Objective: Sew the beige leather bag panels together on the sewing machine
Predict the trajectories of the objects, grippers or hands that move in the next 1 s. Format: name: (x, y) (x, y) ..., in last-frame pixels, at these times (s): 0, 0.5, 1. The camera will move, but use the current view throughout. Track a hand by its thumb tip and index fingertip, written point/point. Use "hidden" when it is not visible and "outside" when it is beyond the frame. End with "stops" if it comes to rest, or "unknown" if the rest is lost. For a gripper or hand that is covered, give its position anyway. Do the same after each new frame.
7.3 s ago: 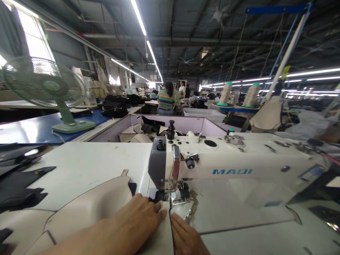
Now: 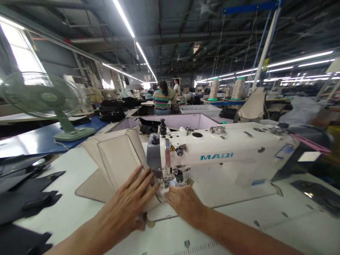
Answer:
beige leather bag panel: (121, 169) (126, 176) (129, 178)
left hand: (153, 226)/(160, 185) (156, 210)/(157, 207) (161, 211)/(159, 210)

